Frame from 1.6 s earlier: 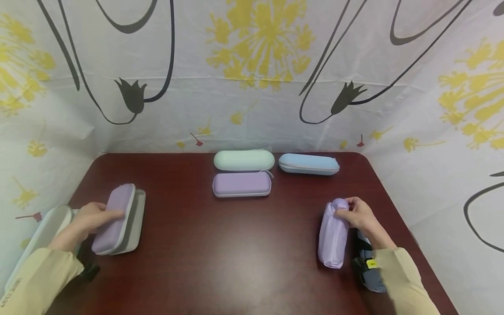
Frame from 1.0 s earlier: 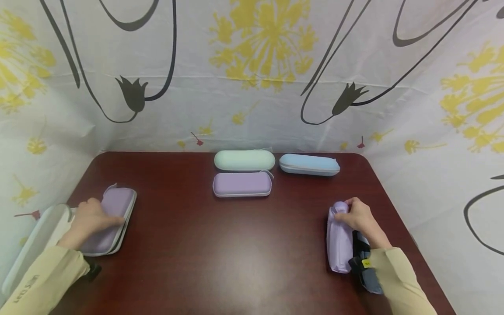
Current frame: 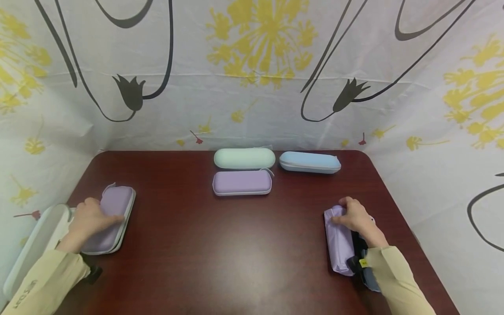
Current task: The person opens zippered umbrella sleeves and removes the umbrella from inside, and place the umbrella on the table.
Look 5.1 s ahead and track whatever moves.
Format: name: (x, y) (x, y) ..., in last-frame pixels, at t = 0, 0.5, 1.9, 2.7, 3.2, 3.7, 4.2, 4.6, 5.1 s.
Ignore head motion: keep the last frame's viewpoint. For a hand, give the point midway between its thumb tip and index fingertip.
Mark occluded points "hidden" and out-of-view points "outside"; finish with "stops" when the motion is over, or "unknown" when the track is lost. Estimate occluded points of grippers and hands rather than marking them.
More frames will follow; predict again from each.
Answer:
purple zippered case: (242, 182) (242, 182) (243, 182) (242, 182) (239, 188) (237, 199) (236, 213) (236, 220) (236, 222)
left hand: (114, 215) (131, 200) (220, 179) (223, 180) (219, 185) (215, 196) (213, 211) (213, 219) (214, 221)
right hand: (341, 213) (329, 202) (272, 180) (269, 179) (267, 185) (266, 197) (267, 210) (267, 218) (269, 221)

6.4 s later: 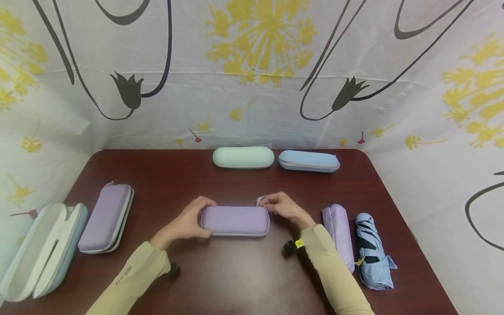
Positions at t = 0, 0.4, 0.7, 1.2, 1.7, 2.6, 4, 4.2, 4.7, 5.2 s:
left hand: (218, 220) (218, 220) (218, 220) (218, 221) (218, 221) (221, 226) (235, 226) (237, 225) (232, 202) (247, 196)
right hand: (266, 206) (267, 206) (268, 207) (277, 214) (279, 223) (272, 223) (255, 230) stops

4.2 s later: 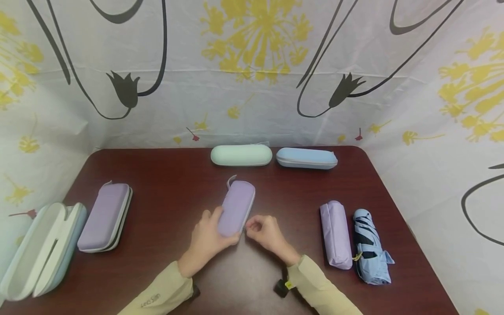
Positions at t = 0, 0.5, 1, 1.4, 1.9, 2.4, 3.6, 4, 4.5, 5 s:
left hand: (235, 223) (230, 200) (245, 194) (242, 194) (235, 194) (230, 197) (224, 202) stops
right hand: (253, 229) (253, 229) (253, 229) (255, 227) (261, 222) (267, 223) (276, 223) stops

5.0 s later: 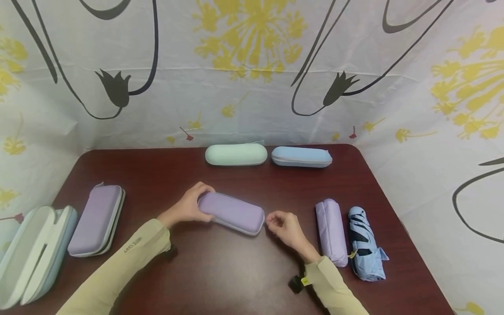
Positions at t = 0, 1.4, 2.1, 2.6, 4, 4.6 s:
right hand: (272, 223) (275, 232) (270, 227) (260, 227) (249, 213) (261, 210)

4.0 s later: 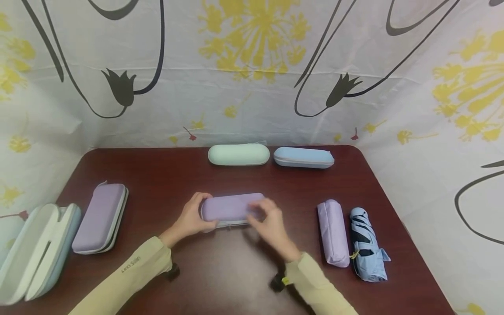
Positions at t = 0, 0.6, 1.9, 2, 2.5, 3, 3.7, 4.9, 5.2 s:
purple zippered case: (232, 210) (234, 208) (232, 212) (232, 212) (232, 211) (231, 211) (225, 210) (222, 208) (217, 211)
wrinkled purple folded umbrella: hidden hidden hidden hidden hidden hidden (234, 211) (238, 204) (258, 208)
left hand: (218, 210) (215, 202) (228, 183) (227, 187) (238, 210) (236, 207) (220, 202) (215, 203) (206, 205)
right hand: (251, 213) (263, 210) (253, 227) (256, 220) (254, 210) (250, 208) (243, 196) (243, 190) (264, 194)

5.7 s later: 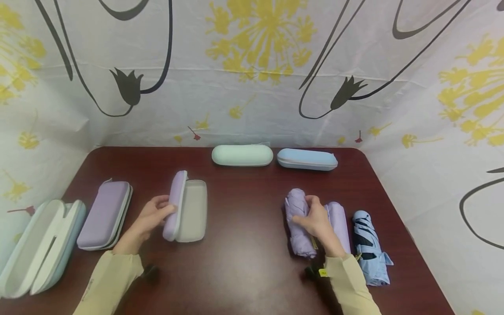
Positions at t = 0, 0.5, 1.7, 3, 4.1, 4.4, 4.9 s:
smooth purple folded umbrella: (337, 235) (337, 235) (360, 239) stops
purple zippered case: (186, 209) (167, 206) (145, 204) stops
wrinkled purple folded umbrella: (300, 223) (315, 230) (332, 232) stops
mint green zippered case: (243, 155) (243, 155) (243, 155) (242, 155) (236, 163) (235, 172) (235, 186)
blue and black folded umbrella: (370, 249) (370, 249) (384, 250) stops
left hand: (176, 203) (163, 202) (151, 198) (214, 150) (213, 159) (212, 168) (211, 183)
right hand: (306, 208) (320, 215) (335, 215) (271, 157) (264, 162) (265, 171) (268, 186)

